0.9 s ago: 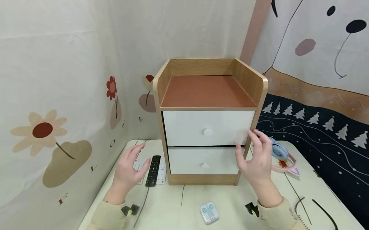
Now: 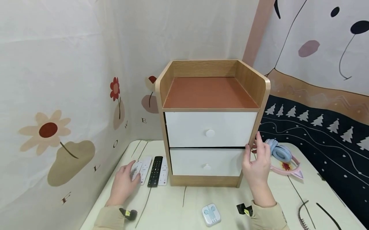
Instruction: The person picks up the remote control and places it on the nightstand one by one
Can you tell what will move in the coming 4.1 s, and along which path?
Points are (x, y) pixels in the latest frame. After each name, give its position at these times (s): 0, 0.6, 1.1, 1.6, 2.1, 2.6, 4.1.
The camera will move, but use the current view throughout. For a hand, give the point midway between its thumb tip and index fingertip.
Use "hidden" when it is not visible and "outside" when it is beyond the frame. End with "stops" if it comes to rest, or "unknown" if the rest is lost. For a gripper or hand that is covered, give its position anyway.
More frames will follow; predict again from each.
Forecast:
white remote with red power button: (135, 169) (136, 170) (136, 170) (137, 159) (140, 133) (137, 104) (213, 97)
left hand: (130, 168) (129, 173) (127, 176) (130, 164) (132, 142) (130, 118) (204, 106)

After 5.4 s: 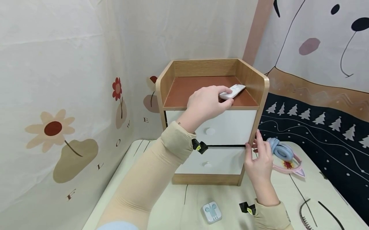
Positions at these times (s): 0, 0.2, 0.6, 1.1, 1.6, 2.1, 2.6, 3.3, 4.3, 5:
left hand: (226, 97) (227, 97) (225, 95) (212, 97) (170, 114) (142, 129) (140, 150) (142, 163) (141, 172) (142, 168)

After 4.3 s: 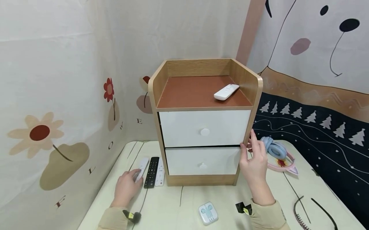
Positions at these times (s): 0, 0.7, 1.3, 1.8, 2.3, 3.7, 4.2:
slim white remote: (141, 169) (141, 165) (141, 140) (137, 118) (138, 101) (201, 93) (210, 91)
left hand: (135, 175) (135, 172) (136, 150) (131, 130) (131, 117) (191, 103) (202, 101)

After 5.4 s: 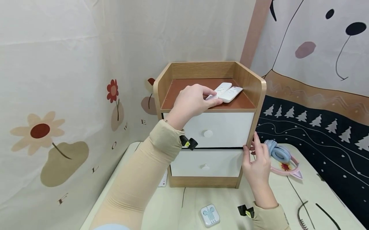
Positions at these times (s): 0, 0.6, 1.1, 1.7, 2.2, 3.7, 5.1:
black remote: (154, 178) (154, 178) (154, 178) (154, 178) (154, 178) (154, 172) (149, 157)
left hand: (215, 98) (213, 99) (189, 102) (156, 120) (145, 139) (149, 172) (143, 164)

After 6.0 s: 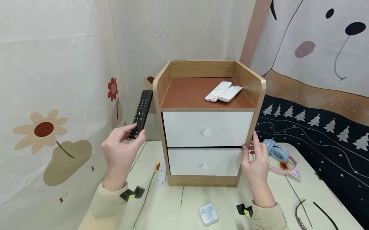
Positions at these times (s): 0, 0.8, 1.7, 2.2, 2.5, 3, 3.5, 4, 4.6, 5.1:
black remote: (141, 114) (165, 88) (196, 88) (201, 90) (203, 91) stops
left hand: (134, 129) (154, 106) (186, 100) (192, 98) (193, 98) (200, 96) (201, 95) (200, 95) (189, 100) (167, 112)

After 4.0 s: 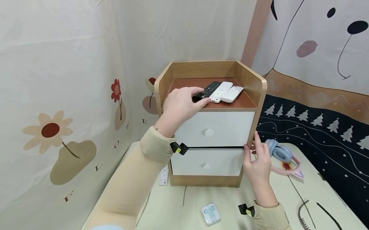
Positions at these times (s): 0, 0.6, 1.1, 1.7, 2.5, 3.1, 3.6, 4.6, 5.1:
slim white remote: (164, 176) (164, 176) (164, 176) (164, 176) (164, 176) (164, 176) (163, 169) (159, 157) (154, 140)
left hand: (202, 95) (190, 100) (168, 112) (148, 134) (157, 158) (159, 167) (161, 175) (152, 165) (147, 150)

